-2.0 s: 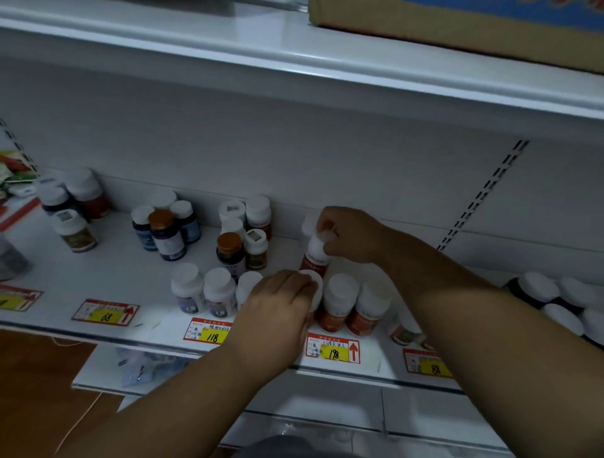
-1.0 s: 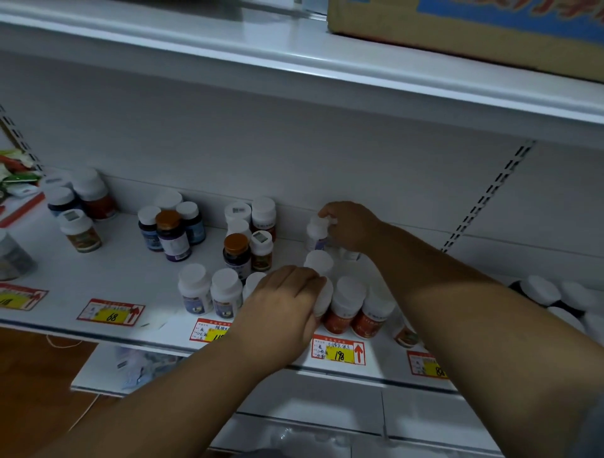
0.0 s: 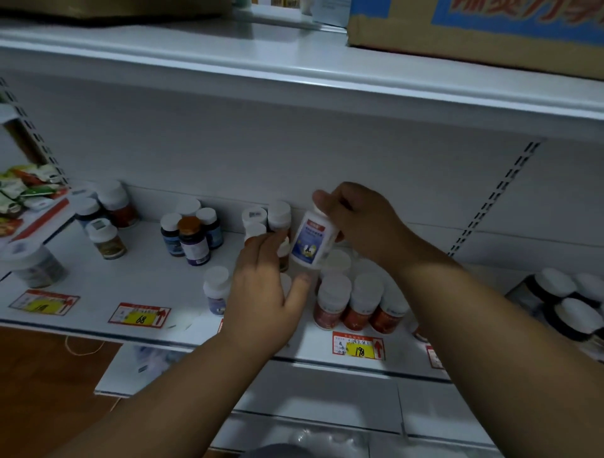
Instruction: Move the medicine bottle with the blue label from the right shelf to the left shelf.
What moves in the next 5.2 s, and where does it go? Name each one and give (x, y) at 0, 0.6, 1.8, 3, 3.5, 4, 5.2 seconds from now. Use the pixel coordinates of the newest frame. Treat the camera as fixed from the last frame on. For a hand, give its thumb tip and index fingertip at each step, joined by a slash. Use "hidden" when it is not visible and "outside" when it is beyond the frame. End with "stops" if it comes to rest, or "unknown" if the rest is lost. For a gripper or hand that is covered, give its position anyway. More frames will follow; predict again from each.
white bottle with blue label: (313, 238) (255, 254) (215, 262) (225, 256) hidden hidden hidden
white bottle with blue label: (366, 242) (366, 242) (366, 242) (342, 221) (266, 224) (272, 236) (246, 254)
orange-capped dark bottle with purple label: (255, 254) (255, 254) (255, 254) (255, 254) (255, 254) (259, 253) (252, 229)
left hand: (302, 268)/(288, 235) (231, 296)/(219, 265) (199, 307)/(217, 291) (290, 257)/(302, 247) (210, 253)/(226, 246) (257, 243)/(258, 235) (226, 256)/(231, 244)
right hand: (314, 193)/(335, 216) (260, 218)/(264, 217) (216, 246)/(229, 248) (348, 208)/(357, 198) (264, 180)/(291, 200) (264, 211)/(291, 212) (242, 239)/(253, 233)

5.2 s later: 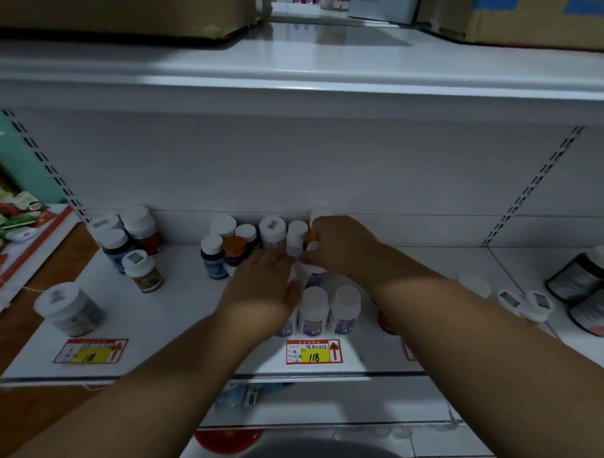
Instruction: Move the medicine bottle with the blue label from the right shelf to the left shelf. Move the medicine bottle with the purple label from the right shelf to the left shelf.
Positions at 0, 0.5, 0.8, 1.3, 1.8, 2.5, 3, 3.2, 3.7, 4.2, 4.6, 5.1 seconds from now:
orange-capped dark bottle with purple label: (311, 241) (311, 241) (311, 241) (313, 237) (345, 238) outside outside outside outside outside outside hidden
left hand: (292, 276)/(290, 262) (311, 305)/(286, 284) (311, 302)/(285, 282) (303, 265)/(287, 237) (329, 259)/(307, 217) outside outside outside outside outside outside outside
right hand: (302, 255)/(318, 249) (292, 261)/(309, 251) (317, 230)/(323, 234) (314, 215)/(324, 216) (366, 183)/(376, 212) outside outside outside outside outside outside outside

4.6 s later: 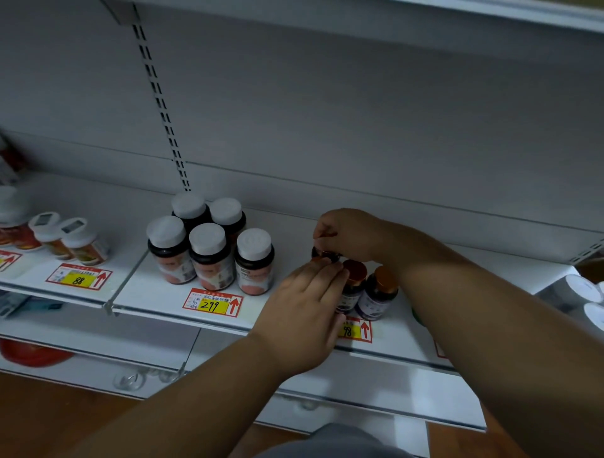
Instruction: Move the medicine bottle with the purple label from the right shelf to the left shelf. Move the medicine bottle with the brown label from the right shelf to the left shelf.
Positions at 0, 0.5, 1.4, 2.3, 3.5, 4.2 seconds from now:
orange-capped dark bottle with purple label: (326, 253) hidden hidden hidden (216, 242) (216, 242)
small white bottle with brown label: outside outside outside outside (84, 240) (73, 243)
left hand: (342, 316)/(341, 271) (271, 283)/(279, 258) outside outside (46, 247)/(75, 219) (40, 247)/(67, 216)
right hand: (314, 241)/(315, 241) (267, 213)/(263, 200) outside outside (86, 230)/(98, 217) (78, 228)/(91, 215)

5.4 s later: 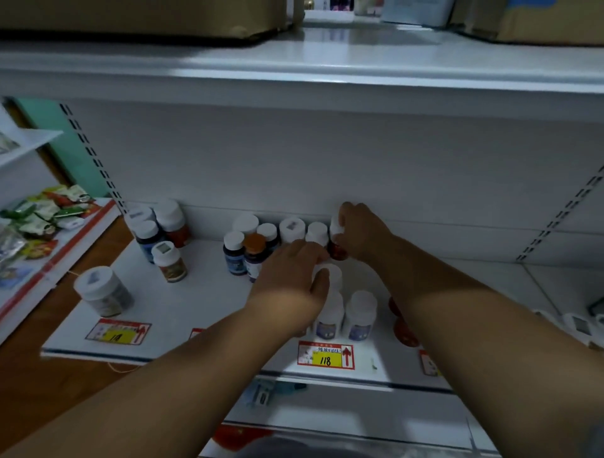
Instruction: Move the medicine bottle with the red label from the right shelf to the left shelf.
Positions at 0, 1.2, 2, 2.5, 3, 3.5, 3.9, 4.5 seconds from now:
white-capped bottle with red label: (338, 239) (520, 239) (455, 277) hidden hidden hidden hidden (446, 272)
white bottle with blue label: (317, 234) (317, 234) (317, 234) (317, 234) (313, 244) (327, 232) (362, 250) hidden
left hand: (324, 270)/(324, 258) (499, 287)/(449, 247) (471, 295)/(431, 252) (406, 269)/(384, 254) (313, 260)/(302, 241) (322, 253)/(305, 220) (344, 271)/(325, 235) (354, 299)/(335, 251)
right hand: (337, 241)/(344, 222) (534, 214)/(547, 203) (448, 277)/(453, 277) (405, 238)/(404, 237) (315, 239)/(317, 229) (331, 199)/(334, 202) (364, 215)/(366, 207) (349, 270)/(349, 254)

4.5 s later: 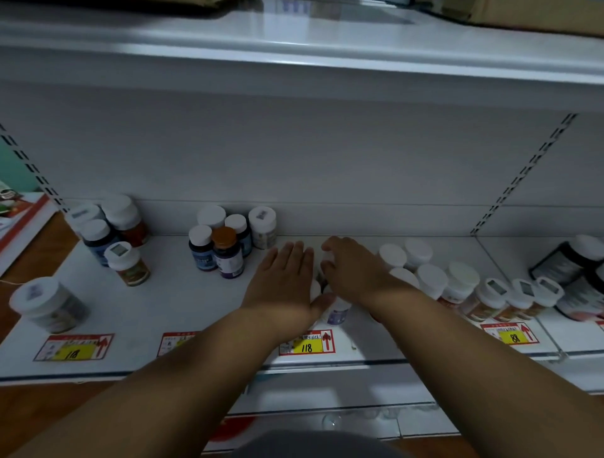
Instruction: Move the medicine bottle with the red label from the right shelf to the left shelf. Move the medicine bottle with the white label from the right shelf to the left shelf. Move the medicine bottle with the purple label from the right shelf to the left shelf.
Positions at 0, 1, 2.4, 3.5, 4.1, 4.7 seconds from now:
white bottle with white and gold label: (263, 228) (259, 219) (248, 281) (50, 309) (47, 307) (43, 305)
orange-capped dark bottle with purple label: (227, 252) (227, 252) (227, 252) (227, 252) (205, 257) (179, 264)
left hand: (332, 286)/(310, 240) (266, 255)/(262, 232) (211, 306)/(220, 266) (25, 325)/(38, 276) (83, 282)/(110, 258) (110, 268)/(126, 242)
right hand: (324, 258)/(323, 241) (258, 233)/(265, 217) (235, 245)/(235, 244) (45, 314)/(53, 289) (181, 247)/(191, 228) (177, 246)/(186, 233)

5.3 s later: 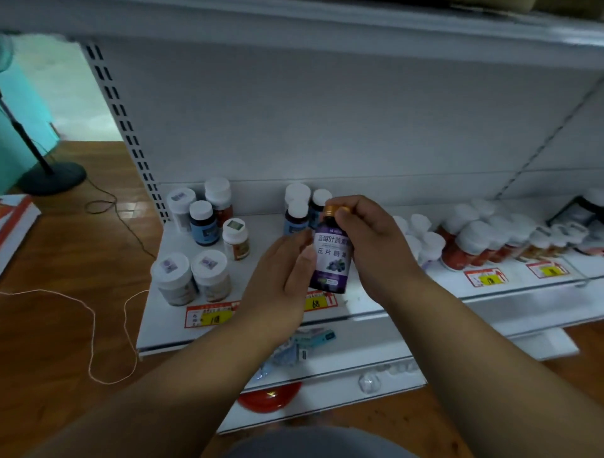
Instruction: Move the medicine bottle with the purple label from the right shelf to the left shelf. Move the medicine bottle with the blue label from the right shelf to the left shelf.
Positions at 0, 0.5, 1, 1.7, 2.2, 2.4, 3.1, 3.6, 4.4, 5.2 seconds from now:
orange-capped dark bottle with purple label: (331, 252) (602, 321) outside outside outside outside outside hidden hidden hidden
left hand: (311, 247)/(327, 234) outside/(579, 291) outside outside outside outside outside outside (547, 299)/(515, 287) (311, 248)/(291, 231)
right hand: (337, 214)/(326, 210) outside outside outside outside outside outside outside (570, 251)/(553, 230) (302, 222)/(298, 208)

